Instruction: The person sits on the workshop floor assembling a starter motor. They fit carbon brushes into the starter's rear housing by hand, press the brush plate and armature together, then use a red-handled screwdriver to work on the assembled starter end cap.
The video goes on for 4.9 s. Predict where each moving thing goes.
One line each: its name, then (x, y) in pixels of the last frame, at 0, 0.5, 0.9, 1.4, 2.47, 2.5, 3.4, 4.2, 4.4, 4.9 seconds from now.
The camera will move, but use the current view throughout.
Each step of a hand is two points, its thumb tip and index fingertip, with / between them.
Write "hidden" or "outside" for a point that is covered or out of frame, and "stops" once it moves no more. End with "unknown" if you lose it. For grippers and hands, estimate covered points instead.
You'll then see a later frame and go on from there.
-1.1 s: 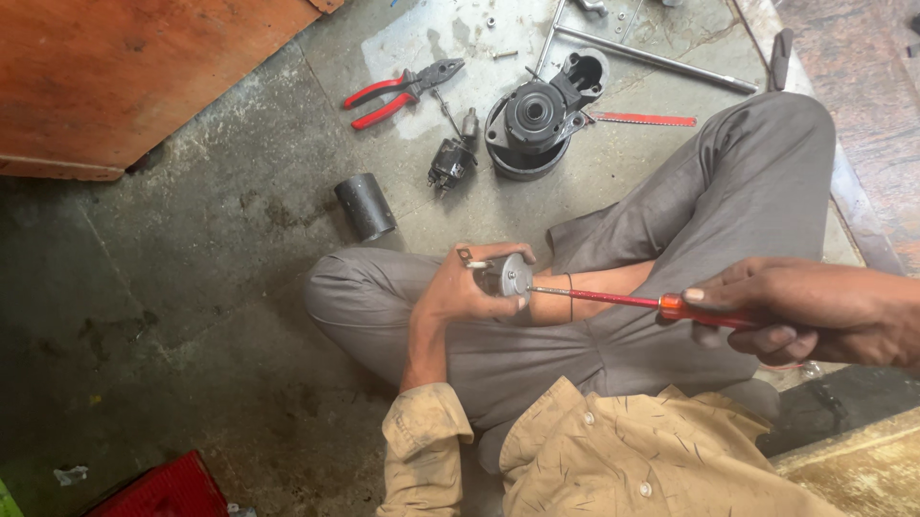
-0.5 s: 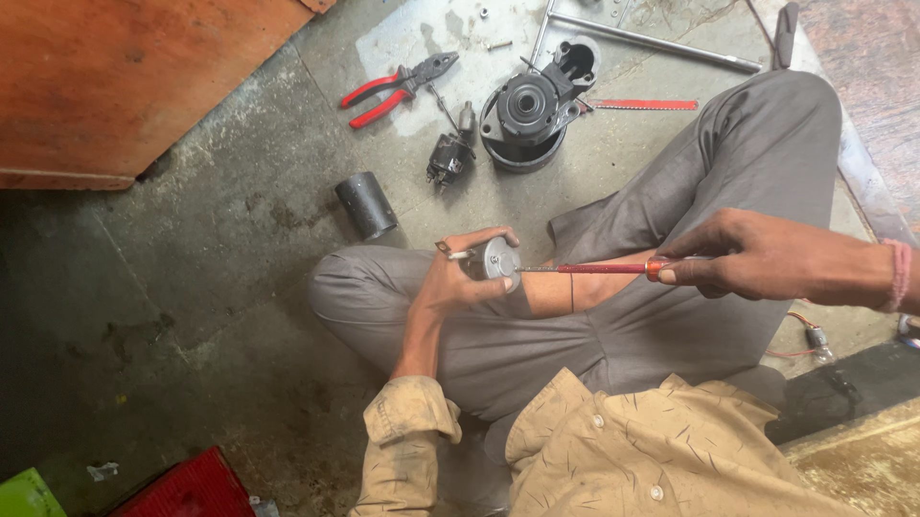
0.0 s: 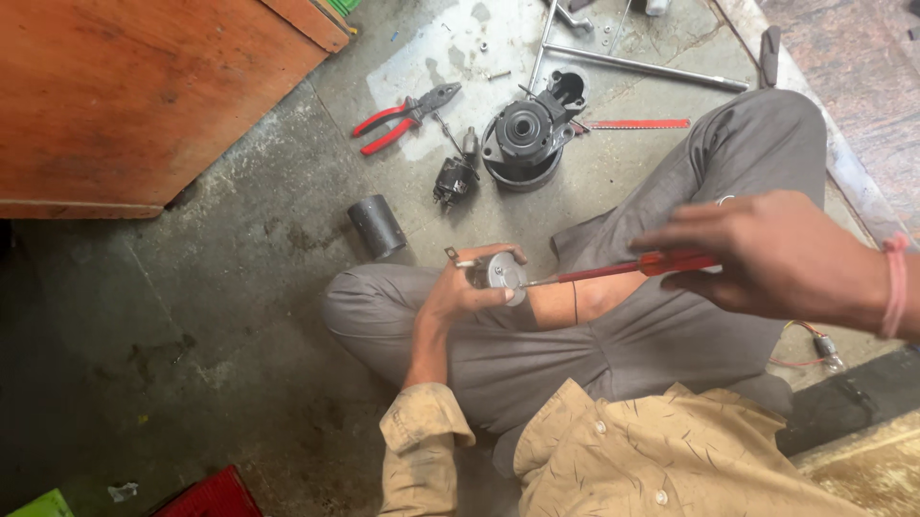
red-handled screwdriver: (650, 264) (649, 251) (647, 240) (647, 192) (617, 178) (616, 180) (628, 167) (635, 144) (637, 147) (648, 148)
starter motor assembly with round silver end cap: (499, 277) (508, 277) (509, 269) (516, 250) (521, 242) (521, 243) (520, 243) (532, 248) stops
left hand: (504, 298)/(519, 262) (511, 299)/(527, 265) (515, 289)/(530, 254) (517, 267)/(535, 234) (522, 257)/(541, 222) (522, 257)/(541, 222) (519, 256)/(538, 221) (533, 265)/(551, 225) stops
right hand: (679, 287)/(648, 245) (686, 258)/(645, 225) (679, 258)/(637, 214) (656, 216)/(630, 196) (590, 224)/(579, 205) (584, 222)/(570, 202) (609, 219)/(605, 205) (597, 206)/(573, 191) (602, 207)/(566, 194) (608, 203)/(579, 193)

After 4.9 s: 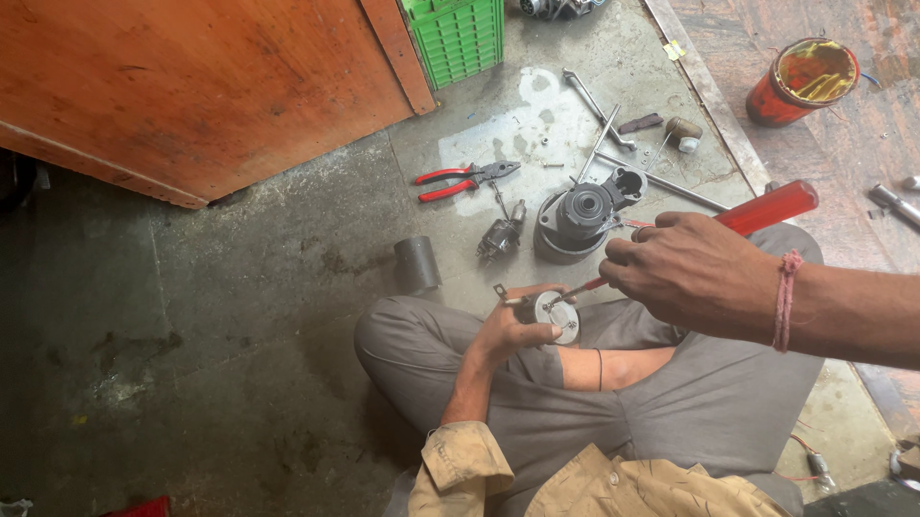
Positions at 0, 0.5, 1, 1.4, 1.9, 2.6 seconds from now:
red-handled screwdriver: (683, 246) (689, 251) (633, 269) (653, 305) stops
starter motor assembly with round silver end cap: (552, 317) (544, 309) (525, 296) (518, 292) stops
left hand: (553, 332)/(569, 296) (546, 320)/(562, 291) (530, 297)/(539, 276) (523, 289)/(530, 268) stops
right hand: (642, 286)/(615, 273) (638, 275)/(623, 263) (592, 265)/(597, 260) (616, 298)/(617, 298) stops

